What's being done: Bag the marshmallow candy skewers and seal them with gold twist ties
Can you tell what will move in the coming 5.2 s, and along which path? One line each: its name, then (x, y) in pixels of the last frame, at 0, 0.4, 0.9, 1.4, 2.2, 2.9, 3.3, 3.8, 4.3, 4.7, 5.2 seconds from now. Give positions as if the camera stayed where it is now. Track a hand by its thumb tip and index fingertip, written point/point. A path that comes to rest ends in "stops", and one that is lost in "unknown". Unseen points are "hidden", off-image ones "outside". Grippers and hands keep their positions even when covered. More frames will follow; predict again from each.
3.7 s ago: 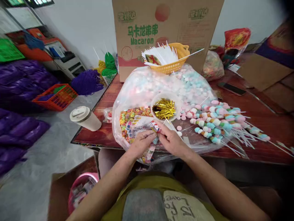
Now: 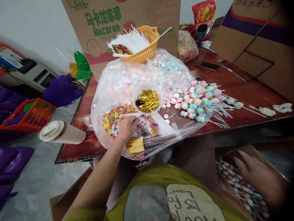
clear printed candy bag: hidden hidden hidden hidden hidden (146, 137) (138, 127) (162, 133) (158, 123) (152, 120) (149, 124)
left hand: (139, 120)/(139, 122) (143, 120)/(144, 122) (120, 120)/(123, 121) (136, 144)/(136, 145) (129, 141)/(132, 144) (131, 119)/(132, 120) (130, 131)/(129, 132) (166, 134)/(161, 137) (159, 125)/(160, 129) (151, 122)/(155, 123) (146, 125)/(151, 126)
right hand: (224, 153)/(223, 151) (149, 123)/(148, 119) (151, 146)/(149, 135) (150, 142)/(150, 138) (140, 129)/(130, 124) (143, 145)/(146, 139) (147, 134)/(146, 127) (171, 130)/(172, 131) (190, 107)/(190, 114) (214, 104)/(214, 106) (210, 122)/(198, 116)

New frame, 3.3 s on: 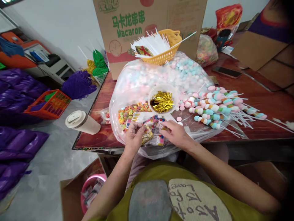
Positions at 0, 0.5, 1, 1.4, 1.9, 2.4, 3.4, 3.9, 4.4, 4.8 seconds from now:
pastel marshmallow skewer: hidden hidden hidden hidden (200, 120) (202, 125) (195, 138) (185, 137) (186, 134) (185, 141)
clear printed candy bag: (153, 125) (177, 133) (173, 123) (169, 119) (167, 122) (168, 124) (176, 137) (173, 136) (176, 135) (172, 133)
left hand: (146, 127)/(144, 128) (181, 135)/(175, 137) (175, 125)/(175, 129) (168, 121)/(172, 122) (163, 123)/(168, 124) (166, 124)/(167, 130) (180, 140)/(177, 133) (180, 140)/(174, 132) (186, 142)/(174, 133) (193, 157)/(189, 139)
right hand: (160, 132)/(160, 126) (187, 131)/(187, 132) (208, 111)/(207, 119) (234, 112)/(234, 114) (233, 128)/(219, 121) (235, 135)/(225, 124) (225, 144)/(214, 144) (207, 143)/(208, 149) unknown

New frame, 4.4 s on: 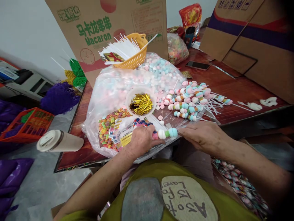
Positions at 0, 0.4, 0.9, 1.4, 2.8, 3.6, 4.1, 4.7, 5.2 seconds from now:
pastel marshmallow skewer: (164, 134) (163, 141) (158, 135) (160, 135) (156, 139) (159, 140) (162, 138) (163, 136) (162, 141)
clear printed candy bag: (154, 136) (151, 136) (147, 135) (149, 136) (146, 140) (151, 144) (154, 140) (155, 142) (154, 139)
left hand: (164, 142)/(153, 134) (171, 155)/(168, 137) (150, 145)/(147, 141) (155, 147)/(149, 139) (150, 148)/(147, 143) (160, 161)/(156, 152) (158, 150)/(155, 141) (163, 157)/(165, 137) (163, 153)/(165, 126)

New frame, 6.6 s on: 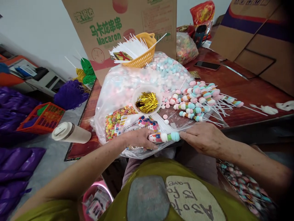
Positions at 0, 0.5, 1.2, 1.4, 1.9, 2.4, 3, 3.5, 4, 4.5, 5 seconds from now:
clear printed candy bag: (154, 138) (156, 139) (158, 136) (158, 137) (157, 137) (157, 138) (156, 135) (156, 142) (156, 144) (156, 141) (157, 139)
left hand: (158, 150)/(155, 147) (164, 155)/(158, 149) (162, 141)/(158, 137) (170, 149)/(166, 139) (169, 149)/(163, 145) (155, 150)/(152, 145) (162, 148)/(156, 144) (161, 161)/(154, 151) (160, 159)/(159, 156) (165, 156)/(159, 150) (168, 154)/(172, 138)
right hand: (188, 136)/(186, 140) (189, 133)/(185, 133) (189, 142)/(182, 143) (188, 142)/(184, 144) (177, 145)/(175, 144) (194, 138)/(185, 137) (192, 135)/(185, 135) (191, 134)/(184, 134) unknown

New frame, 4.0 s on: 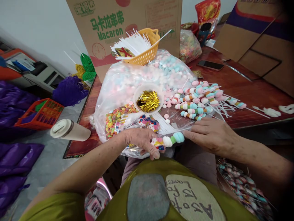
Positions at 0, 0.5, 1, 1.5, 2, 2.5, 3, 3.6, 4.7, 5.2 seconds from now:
pastel marshmallow skewer: (169, 141) (167, 142) (164, 140) (158, 122) (150, 126) (150, 123) (149, 127) (148, 125) (149, 127) (150, 122)
clear printed candy bag: (158, 144) (157, 141) (158, 139) (141, 113) (139, 117) (139, 113) (139, 118) (137, 113) (136, 114) (140, 111)
left hand: (162, 160)/(160, 156) (166, 157)/(160, 150) (170, 155)/(173, 138) (123, 108)/(125, 108) (137, 104)/(144, 115) (144, 110)/(141, 106) (127, 107)/(141, 112) (139, 109)/(146, 106) (130, 104)/(141, 115) (133, 108)/(146, 112)

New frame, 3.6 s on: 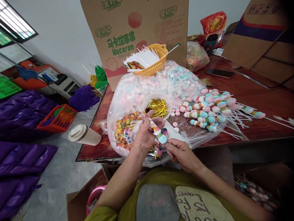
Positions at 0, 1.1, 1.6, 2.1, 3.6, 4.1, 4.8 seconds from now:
pastel marshmallow skewer: (158, 133) (159, 135) (160, 131) (157, 134) (164, 147) (168, 147) (170, 150)
clear printed candy bag: (147, 121) (146, 122) (149, 119) (147, 127) (158, 132) (163, 132) (164, 134)
left hand: (150, 118)/(156, 115) (141, 113)/(151, 123) (144, 116)/(156, 120) (133, 117)/(143, 121) (158, 124)/(163, 134) (163, 122)/(167, 132) (166, 127)/(171, 137)
right hand: (166, 144)/(169, 154) (165, 144)/(170, 153) (166, 140)/(172, 150) (166, 145)/(170, 153) (167, 146)/(166, 149) (171, 145)/(171, 147) (177, 150)/(175, 153)

